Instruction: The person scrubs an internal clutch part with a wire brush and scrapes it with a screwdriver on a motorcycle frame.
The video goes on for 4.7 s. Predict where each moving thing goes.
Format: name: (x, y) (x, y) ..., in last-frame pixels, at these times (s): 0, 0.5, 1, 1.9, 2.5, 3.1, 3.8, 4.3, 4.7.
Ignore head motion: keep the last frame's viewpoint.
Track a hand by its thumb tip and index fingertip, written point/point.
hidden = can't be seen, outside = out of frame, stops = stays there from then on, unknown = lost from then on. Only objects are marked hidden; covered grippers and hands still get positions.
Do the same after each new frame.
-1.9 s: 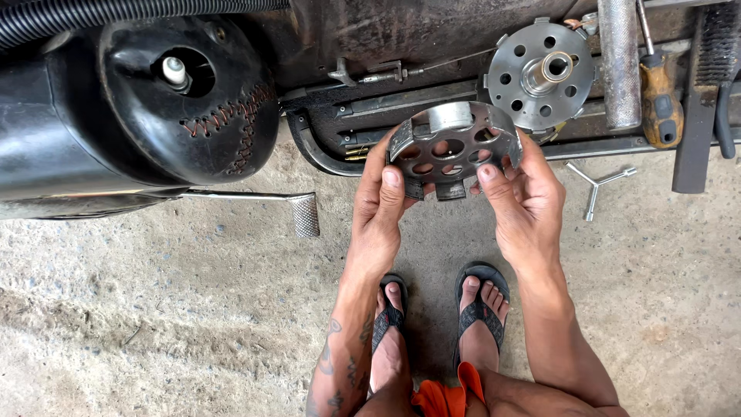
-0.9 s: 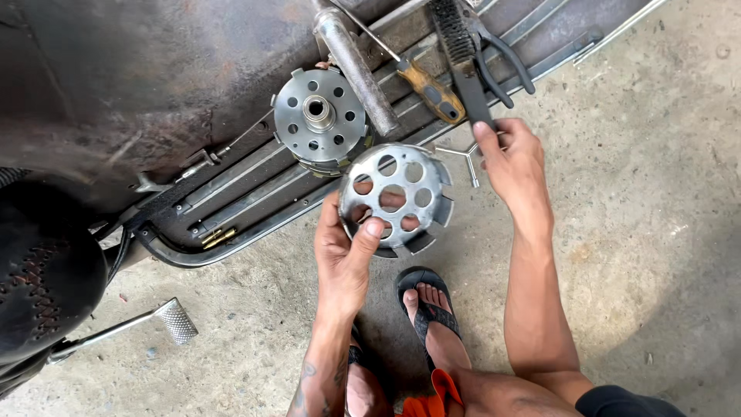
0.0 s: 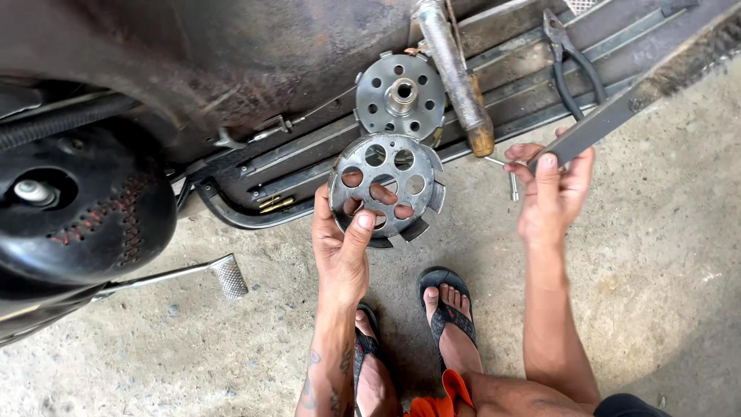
perforated metal clutch basket: (386, 190) (293, 190) (233, 200) (260, 181) (261, 189) (280, 192) (331, 194) stops
dark wire brush: (634, 102) (433, 146) (365, 207) (348, 206) (335, 222) (411, 193) (449, 193) (440, 171) (443, 181)
left hand: (375, 213)/(360, 181) (302, 230)/(278, 209) (262, 235)/(231, 227) (246, 209)/(255, 202) (261, 215)/(264, 209) (224, 222)/(247, 204) (261, 248)/(288, 215) (263, 243)/(281, 204) (260, 246)/(273, 201)
right hand: (551, 152)/(561, 133) (450, 204)/(415, 189) (386, 245)/(377, 207) (355, 243)/(342, 200) (334, 253)/(320, 205) (367, 236)/(375, 210) (393, 213)/(417, 192) (387, 206)/(401, 183) (391, 215)/(409, 191)

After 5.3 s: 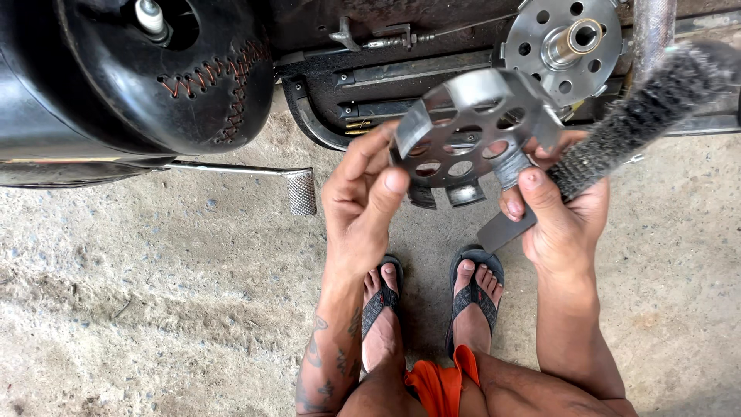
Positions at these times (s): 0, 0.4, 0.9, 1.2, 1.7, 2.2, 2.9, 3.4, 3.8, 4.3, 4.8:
perforated metal clutch basket: (472, 136) (433, 138) (423, 121) (419, 118) (405, 93) (432, 95) (443, 82) (424, 74) (403, 72) (394, 99) (441, 139)
dark wire brush: (604, 151) (559, 153) (525, 133) (505, 118) (478, 170) (460, 160) (460, 151) (451, 171) (463, 160) (509, 167) (552, 156)
left hand: (400, 176)/(398, 123) (385, 142)/(385, 118) (380, 125)/(380, 106) (377, 121)/(376, 108) (390, 103)/(379, 85) (408, 130)/(424, 88) (399, 98)/(417, 75) (378, 91)/(402, 66) (374, 89)/(386, 54) (318, 106)/(366, 70) (353, 138)/(392, 114)
right hand: (526, 174)/(555, 153) (481, 161)/(499, 161) (474, 139)/(487, 142) (466, 126)/(481, 129) (448, 181)/(455, 155) (449, 189)/(466, 135) (459, 184)/(468, 126) (443, 197)/(449, 135) (458, 179)/(486, 118) (519, 184)/(483, 150) (490, 182)/(508, 164)

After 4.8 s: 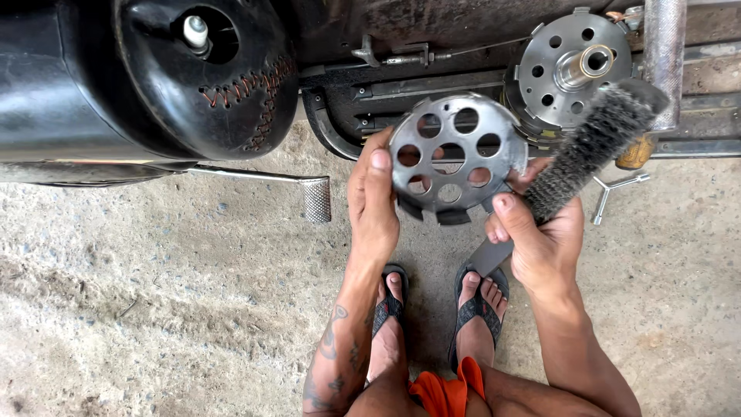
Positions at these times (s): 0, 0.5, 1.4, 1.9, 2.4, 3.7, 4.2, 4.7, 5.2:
perforated metal clutch basket: (456, 155) (401, 150) (404, 154) (524, 155) (479, 149) (412, 138) (418, 123) stops
dark wire brush: (565, 176) (503, 156) (468, 161) stops
yellow-handled screwdriver: (637, 139) (637, 139) (637, 139) (674, 69) outside (502, 153) (487, 140) (537, 214) (512, 218)
left hand: (373, 152)/(410, 130) (355, 150)/(347, 122) (355, 142)/(352, 120) (474, 145)/(470, 118) (448, 133)/(437, 109) (365, 133)/(357, 91) (381, 93)/(388, 70) (378, 99)/(380, 77) (375, 104)/(372, 85)
right hand: (501, 198)/(519, 181) (477, 171)/(498, 144) (682, 126)/(662, 118) (639, 138)/(687, 114) (733, 188)/(708, 171) (418, 197)/(441, 158) (447, 182)/(462, 152) (559, 291)/(561, 226) (547, 280)/(537, 223)

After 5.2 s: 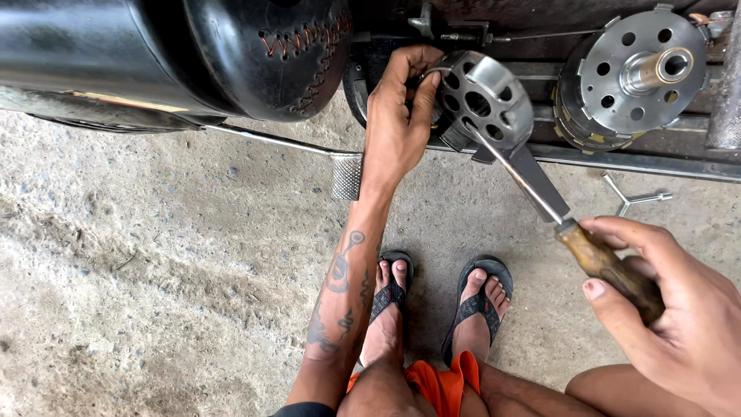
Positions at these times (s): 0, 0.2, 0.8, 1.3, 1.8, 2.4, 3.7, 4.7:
yellow-handled screwdriver: (556, 218) (543, 202) (549, 192) (577, 217) (553, 197) (557, 198) (544, 207) (539, 206)
left hand: (434, 77)/(436, 55) (431, 79)/(432, 58) (434, 74)/(444, 43) (437, 81)/(445, 61) (445, 81)/(449, 58) (442, 77)/(448, 59) (447, 72)/(459, 49) (447, 74)/(457, 51)
right hand: (593, 286)/(590, 226) (584, 265)/(576, 223) (583, 247)/(620, 213) (634, 301)/(676, 266) (596, 255)/(655, 232) (611, 267)/(656, 241) (587, 271)/(630, 262) (569, 268)/(609, 265)

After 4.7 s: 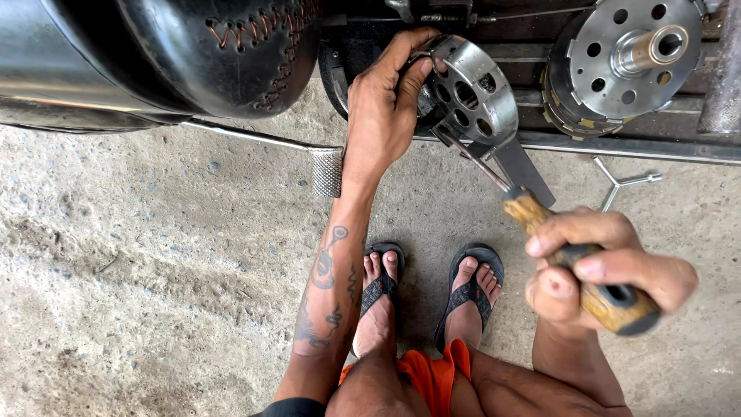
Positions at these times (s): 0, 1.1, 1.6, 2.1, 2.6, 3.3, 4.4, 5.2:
yellow-handled screwdriver: (523, 205) (521, 205) (524, 205) (529, 215) (543, 224) (532, 219) (544, 234) (518, 207)
right hand: (555, 271)/(597, 267) (547, 265)/(590, 270) (560, 270)/(603, 268) (568, 281)/(616, 283) (604, 314)/(583, 284) (569, 286)/(553, 279) (600, 325)/(615, 322) (532, 259)/(558, 272)

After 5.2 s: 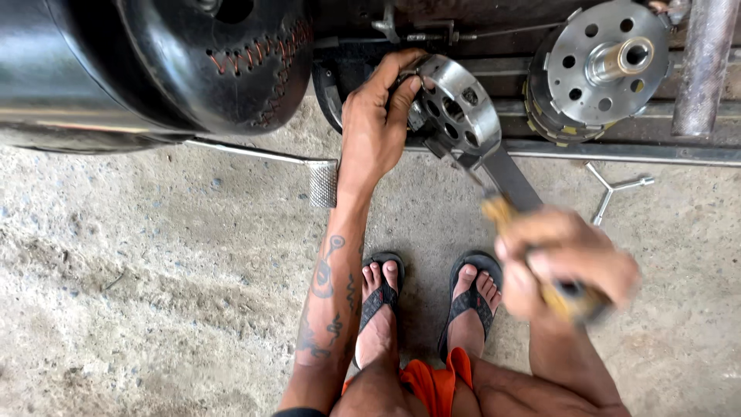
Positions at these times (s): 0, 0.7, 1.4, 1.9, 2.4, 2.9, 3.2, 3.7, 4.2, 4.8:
perforated metal clutch basket: (454, 109) (451, 110) (451, 113) (446, 114) (439, 94) (443, 98) (442, 93) (444, 97) (446, 95) (430, 99)
yellow-handled screwdriver: (501, 213) (502, 220) (517, 233) (546, 237) (590, 203) (541, 199) (546, 211) (535, 170) (534, 154) (529, 134)
left hand: (417, 79)/(422, 56) (413, 80)/(419, 54) (421, 84)/(427, 55) (417, 79)/(428, 55) (391, 66)/(394, 42) (394, 67)/(397, 37) (396, 63)/(398, 36) (396, 69)/(398, 43) (392, 75)/(394, 55) (371, 92)/(376, 75)
right hand: (517, 261)/(541, 273) (521, 262)/(556, 276) (526, 275)/(545, 290) (566, 275)/(593, 264) (661, 214)/outside (570, 232)/(630, 226) (588, 239)/(644, 253) (597, 187)/(629, 183) (639, 150)/(626, 157) (600, 139)/(610, 114)

